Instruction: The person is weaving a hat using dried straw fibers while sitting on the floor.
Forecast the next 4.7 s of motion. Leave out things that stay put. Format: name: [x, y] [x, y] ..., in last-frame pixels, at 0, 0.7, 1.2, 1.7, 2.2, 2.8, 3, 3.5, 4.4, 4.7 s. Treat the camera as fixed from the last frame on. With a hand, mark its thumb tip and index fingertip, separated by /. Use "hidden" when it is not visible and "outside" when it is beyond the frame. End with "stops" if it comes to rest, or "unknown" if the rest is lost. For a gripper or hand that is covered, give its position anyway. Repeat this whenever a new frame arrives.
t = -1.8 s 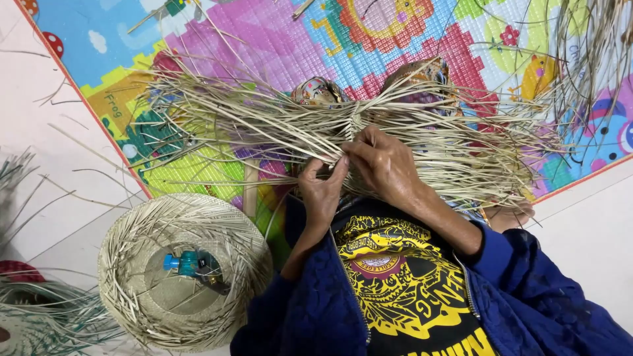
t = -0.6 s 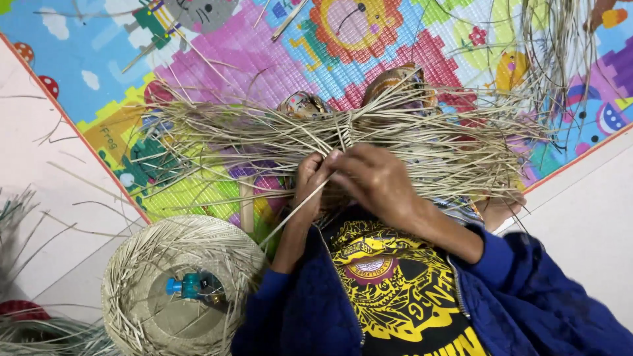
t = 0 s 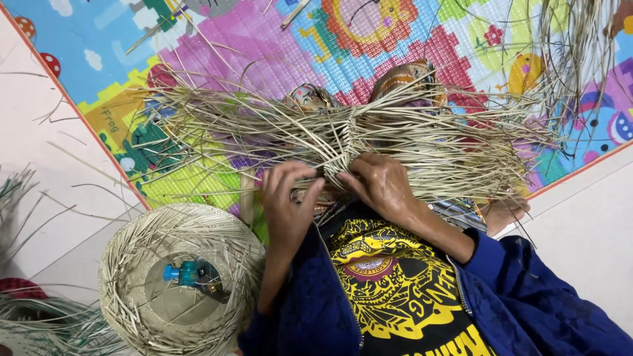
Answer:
left hand: [320, 180]/[312, 172] [323, 167]/[320, 166] [317, 164]/[323, 167] [316, 164]/[326, 168] [317, 166]/[326, 163] [327, 165]/[331, 163] [328, 165]/[331, 161] [333, 171]/[334, 165] [336, 168]/[337, 167] [328, 166]/[331, 161]
right hand: [342, 176]/[353, 176] [342, 170]/[347, 172] [352, 175]/[356, 178] [334, 162]/[328, 160] [331, 175]/[334, 171] [333, 189]/[329, 186] [340, 175]/[335, 174] [343, 178]/[346, 173] [324, 177]/[332, 181] [334, 164]/[340, 154]

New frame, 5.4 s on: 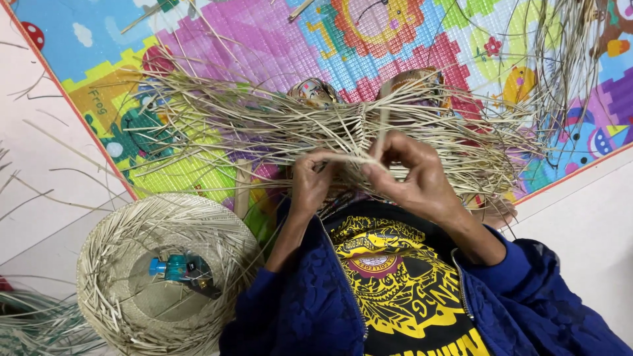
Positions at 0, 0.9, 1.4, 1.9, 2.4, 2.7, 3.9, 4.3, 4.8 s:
left hand: [340, 157]/[345, 160] [347, 156]/[346, 161] [346, 157]/[348, 161] [344, 158]/[343, 159] [345, 161]/[347, 164] [348, 161]/[349, 160] [349, 163]/[351, 161] [351, 159]/[350, 163] [358, 165]/[355, 169]
right hand: [365, 173]/[370, 166] [354, 176]/[363, 178] [346, 154]/[350, 157] [342, 161]/[354, 149] [356, 182]/[355, 170] [365, 186]/[366, 174] [351, 166]/[362, 158] [366, 185]/[366, 177] [368, 182]/[372, 182]

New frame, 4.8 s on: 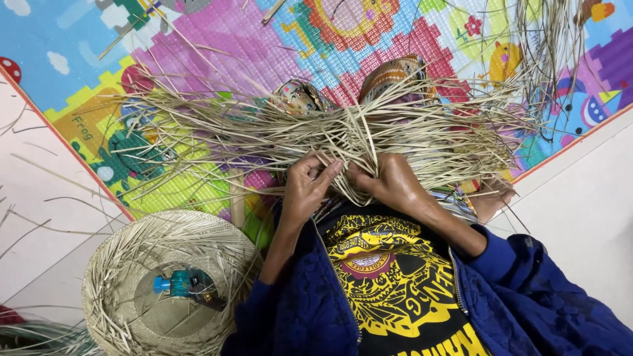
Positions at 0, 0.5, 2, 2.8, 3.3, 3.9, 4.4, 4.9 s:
partly woven straw hat piece with long loose fibers: [348, 140] [349, 141] [342, 141] [339, 140] [344, 140] [337, 141] [333, 144] [331, 150]
left hand: [343, 164]/[341, 168] [342, 161]/[340, 162] [325, 161]/[326, 170] [336, 159]/[333, 163] [340, 151]/[333, 169] [332, 152]/[330, 154] [332, 155]/[327, 162] [206, 99]/[204, 99]
right hand: [355, 181]/[360, 180] [342, 155]/[349, 156] [349, 169]/[352, 160] [338, 179]/[350, 176] [348, 139]/[353, 121] [332, 200]/[345, 160] [336, 195]/[345, 164] [343, 184]/[347, 188]

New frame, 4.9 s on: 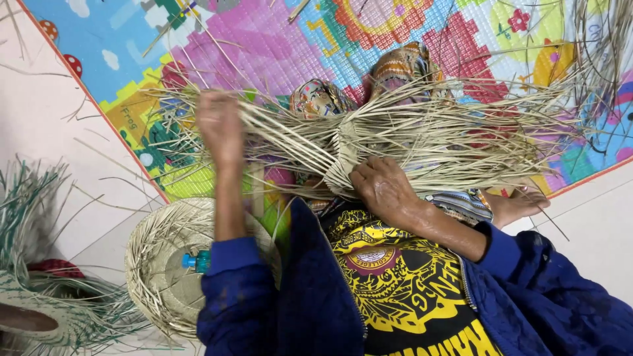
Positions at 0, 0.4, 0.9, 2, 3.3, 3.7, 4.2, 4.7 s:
partly woven straw hat piece with long loose fibers: [345, 146] [346, 145] [344, 147] [340, 148] [342, 148] [334, 152] [342, 150] [343, 147]
left hand: [228, 93]/[226, 94] [279, 177]/[283, 173] [323, 168]/[322, 163] [329, 184]/[339, 168] [323, 174]/[331, 177] [325, 167]/[326, 178] [341, 172]/[338, 168] [336, 169]/[333, 168]
right hand: [356, 181]/[361, 185] [359, 177]/[359, 179] [362, 180]/[357, 185] [336, 199]/[354, 193] [400, 223]/[380, 165] [426, 207]/[410, 162] [345, 176]/[336, 163] [343, 163]/[333, 159]

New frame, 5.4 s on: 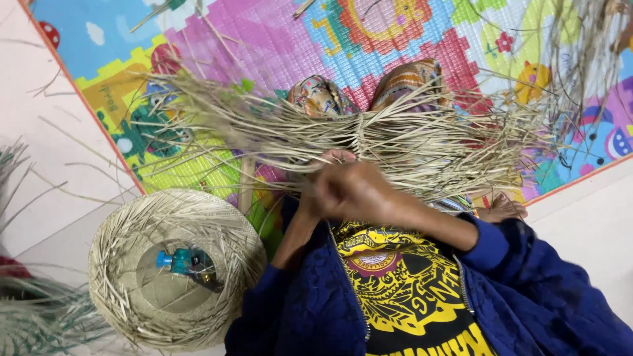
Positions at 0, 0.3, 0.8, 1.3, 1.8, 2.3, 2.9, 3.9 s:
left hand: [355, 165]/[352, 154] [336, 156]/[337, 156] [341, 214]/[340, 208] [328, 176]/[323, 174] [321, 173]/[328, 177] [330, 180]/[334, 185] [335, 178]/[339, 178] [338, 179]/[341, 183]
right hand: [323, 199]/[324, 196] [276, 266]/[288, 242] [353, 171]/[361, 160] [350, 177]/[359, 179] [352, 174]/[362, 178] [333, 171]/[335, 168] [335, 189]/[336, 189] [329, 182]/[332, 186]

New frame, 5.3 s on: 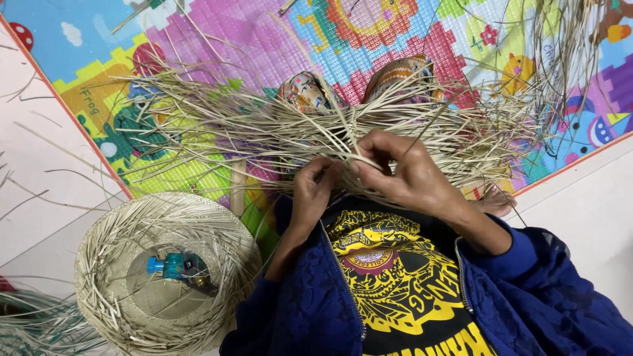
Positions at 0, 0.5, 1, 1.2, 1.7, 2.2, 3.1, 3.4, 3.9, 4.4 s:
left hand: [339, 163]/[345, 172] [343, 163]/[344, 169] [344, 163]/[343, 165] [342, 164]/[342, 166] [347, 165]/[347, 170] [350, 167]/[351, 169] [346, 163]/[344, 164] [348, 163]/[346, 160] [353, 164]/[347, 165] [347, 164]/[345, 165]
right hand: [356, 170]/[358, 165] [354, 178]/[360, 174] [336, 172]/[342, 165] [341, 165]/[347, 151] [362, 182]/[365, 177] [359, 184]/[362, 185] [350, 163]/[353, 152] [364, 177]/[365, 172] [374, 191]/[373, 179] [355, 160]/[356, 163]

